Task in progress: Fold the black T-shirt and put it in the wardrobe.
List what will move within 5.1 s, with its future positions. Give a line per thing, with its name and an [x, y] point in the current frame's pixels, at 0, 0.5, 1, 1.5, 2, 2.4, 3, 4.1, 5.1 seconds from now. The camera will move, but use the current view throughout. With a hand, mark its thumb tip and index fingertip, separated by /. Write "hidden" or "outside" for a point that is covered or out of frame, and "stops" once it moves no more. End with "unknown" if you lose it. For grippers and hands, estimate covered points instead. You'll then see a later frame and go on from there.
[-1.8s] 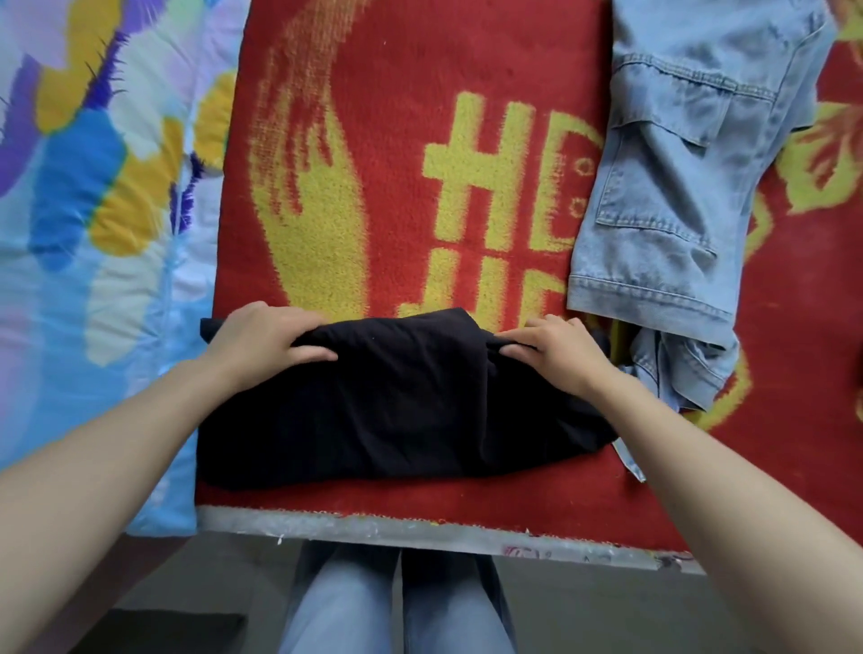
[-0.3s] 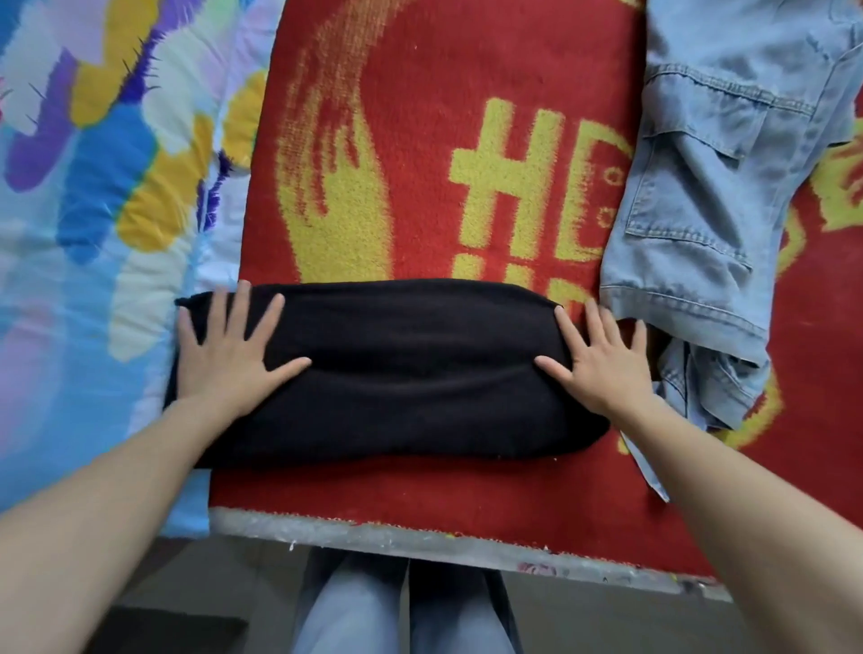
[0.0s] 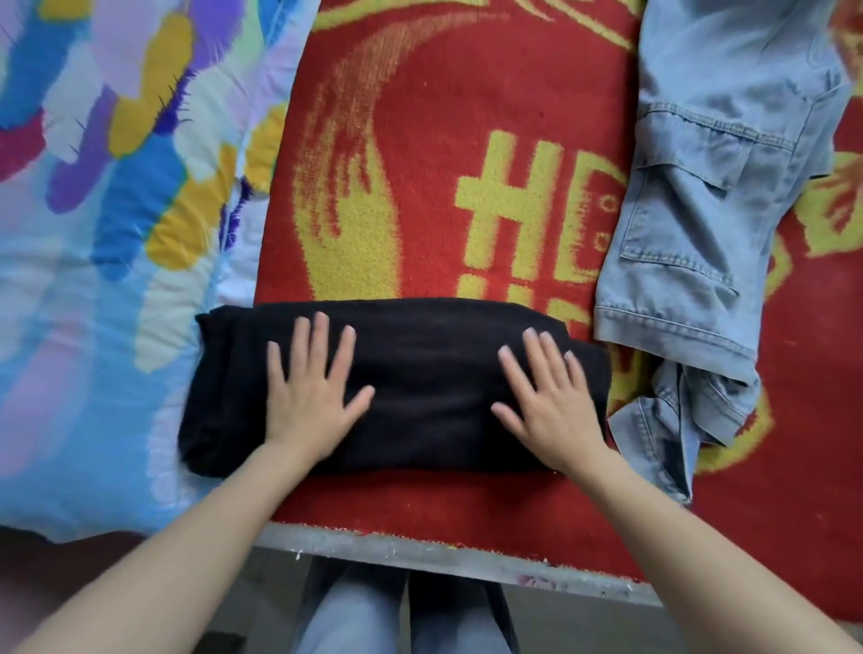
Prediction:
black T-shirt: [398, 386] [393, 389] [388, 391] [274, 380] [303, 387] [283, 387] [277, 393] [303, 382] [335, 395]
left hand: [357, 401]/[334, 337] [342, 404]/[301, 376] [361, 434]/[339, 375] [108, 425]/[57, 411] [293, 358]/[262, 278] [184, 324]/[207, 314] [113, 404]/[169, 391] [340, 473]/[322, 380] [354, 448]/[308, 382]
right hand: [500, 401]/[515, 361] [536, 403]/[598, 374] [538, 403]/[551, 380] [227, 415]/[253, 356] [365, 360]/[397, 311] [373, 379]/[383, 351] [365, 406]/[365, 408] [395, 447]/[381, 364] [375, 349]/[308, 373]

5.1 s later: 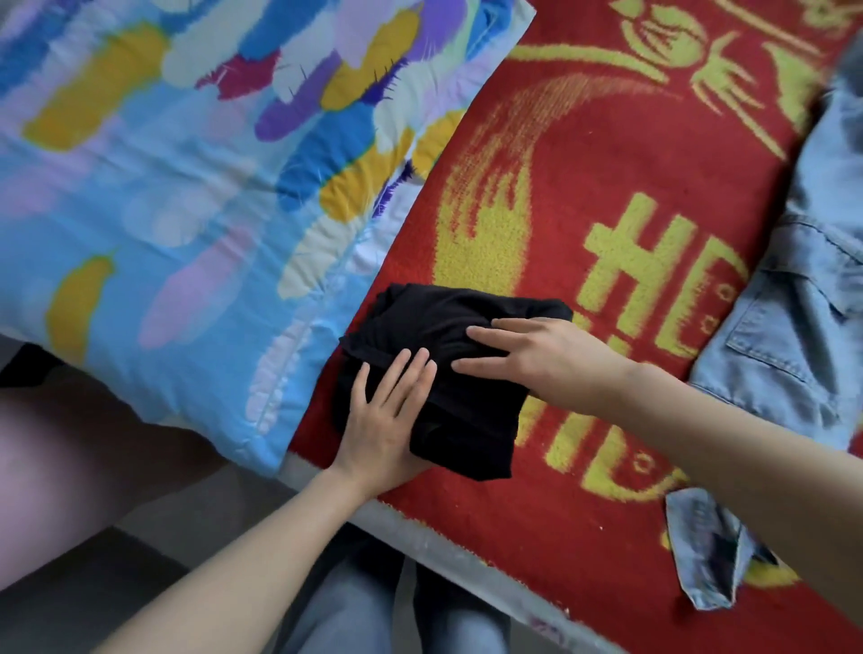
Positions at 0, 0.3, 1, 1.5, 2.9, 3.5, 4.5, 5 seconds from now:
black T-shirt: [449, 378] [552, 401] hidden hidden hidden hidden hidden hidden
left hand: [444, 433]/[424, 358] [582, 485]/[473, 361] unknown
right hand: [506, 349]/[437, 349] [578, 325]/[477, 323] unknown

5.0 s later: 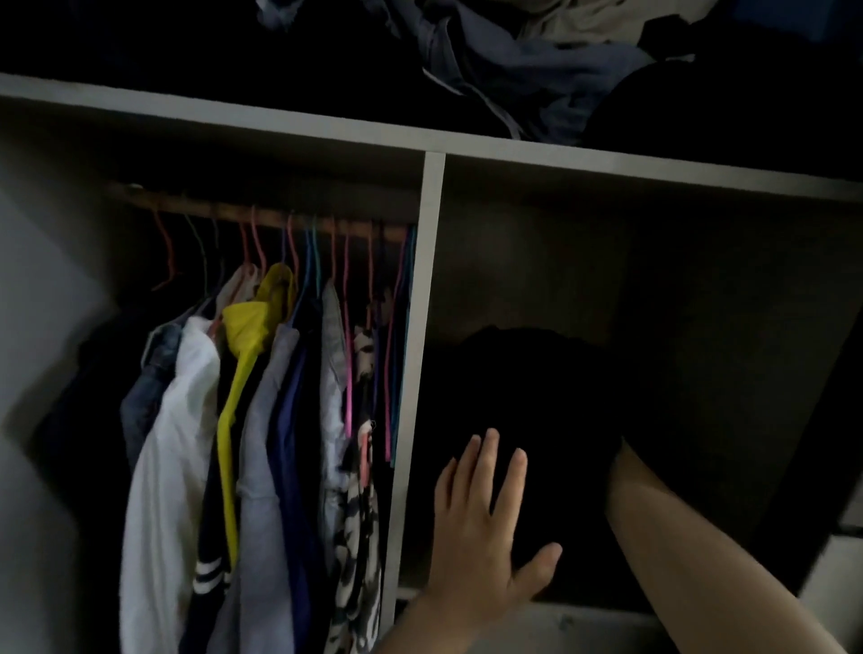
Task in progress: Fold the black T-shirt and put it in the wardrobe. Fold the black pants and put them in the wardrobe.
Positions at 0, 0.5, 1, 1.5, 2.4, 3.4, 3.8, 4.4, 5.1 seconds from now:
black T-shirt: [526, 432] [470, 406] [469, 416] [466, 435] hidden hidden hidden hidden hidden
left hand: [557, 525]/[521, 447] [508, 447]/[488, 396] [505, 529]/[487, 466] outside/[476, 588] unknown

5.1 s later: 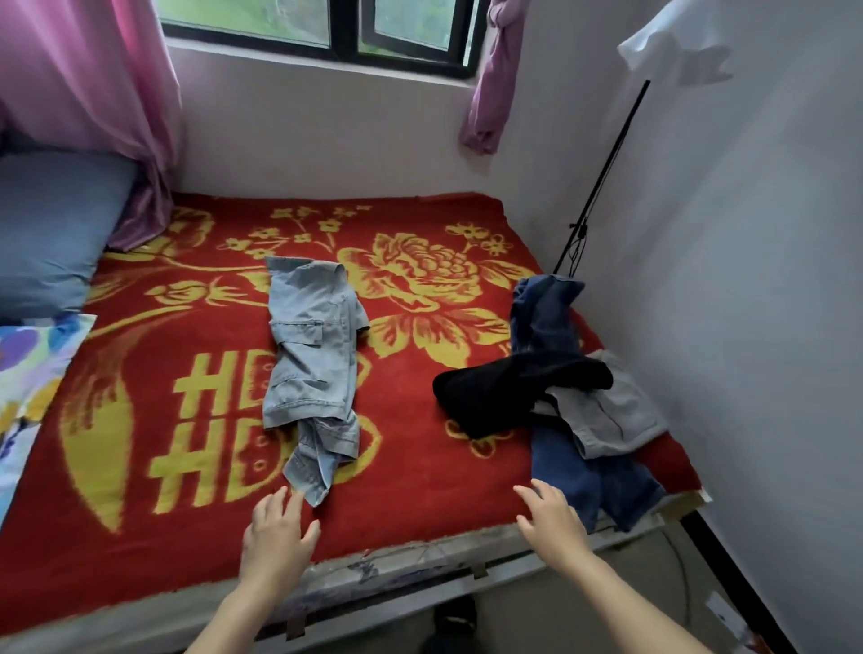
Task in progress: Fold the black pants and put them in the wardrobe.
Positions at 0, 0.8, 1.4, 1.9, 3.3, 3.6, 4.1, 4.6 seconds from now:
black pants: [515, 388] [515, 388] [512, 401] [502, 369] [187, 147] [201, 259] [253, 353] [269, 220]
left hand: [318, 510]/[300, 478] [390, 390]/[371, 385] [430, 385]/[413, 380] [458, 365]/[436, 349] outside [160, 95]/[158, 42] [255, 216]/[244, 184] [202, 267]/[199, 285]
right hand: [516, 509]/[513, 476] [555, 365]/[572, 358] [583, 374]/[596, 387] [541, 335]/[541, 326] outside [302, 112]/[320, 80] [274, 213]/[264, 202] outside

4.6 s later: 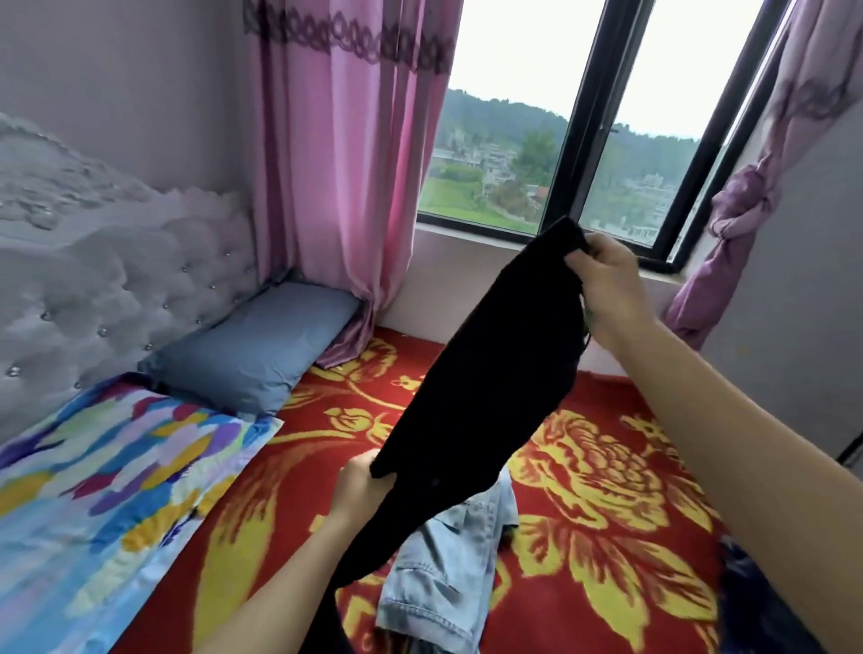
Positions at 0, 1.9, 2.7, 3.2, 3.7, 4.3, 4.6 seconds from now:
black pants: [465, 411] [403, 368] [448, 597] [458, 613] stops
left hand: [398, 465]/[387, 480] [158, 391]/[156, 398] outside outside outside outside [222, 637]/[211, 589]
right hand: [558, 254]/[559, 248] [539, 242]/[530, 238] outside/[720, 637] outside outside outside outside/[378, 636]

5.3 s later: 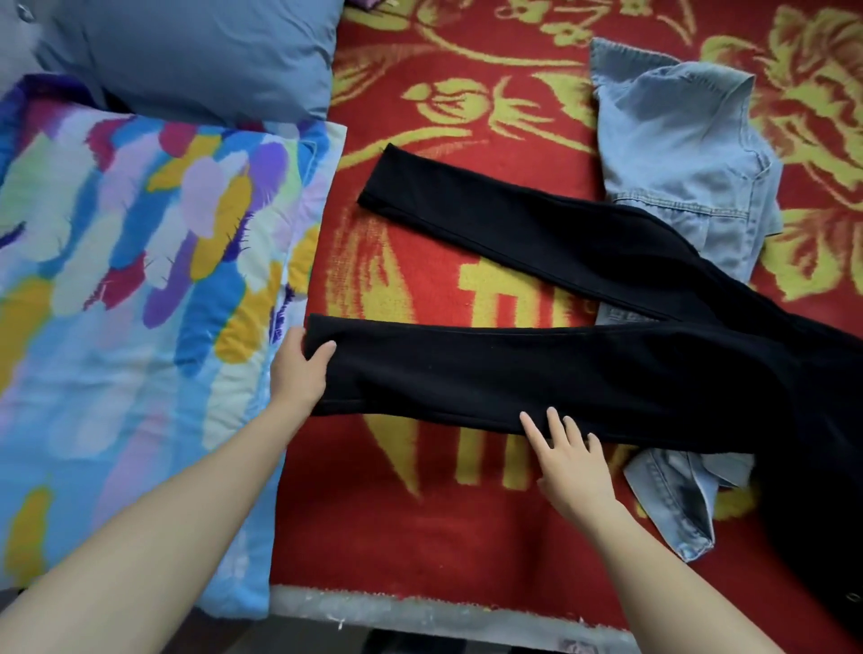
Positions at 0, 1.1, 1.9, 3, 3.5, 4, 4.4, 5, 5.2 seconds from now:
black pants: [688, 364] [660, 422] [660, 422] [717, 447] [752, 442] [742, 332] [695, 311] [695, 298] [660, 291]
left hand: [328, 340]/[321, 339] [534, 487]/[541, 427] [708, 563]/[725, 506] [676, 565]/[714, 499] [652, 473]/[664, 476] [752, 239]/[737, 220] [761, 366]/[738, 324] [512, 367]/[480, 310] [422, 383]/[411, 356]
right hand: [547, 465]/[526, 404] [725, 552]/[736, 497] outside outside outside outside outside [740, 354]/[736, 315] [634, 386]/[622, 341]

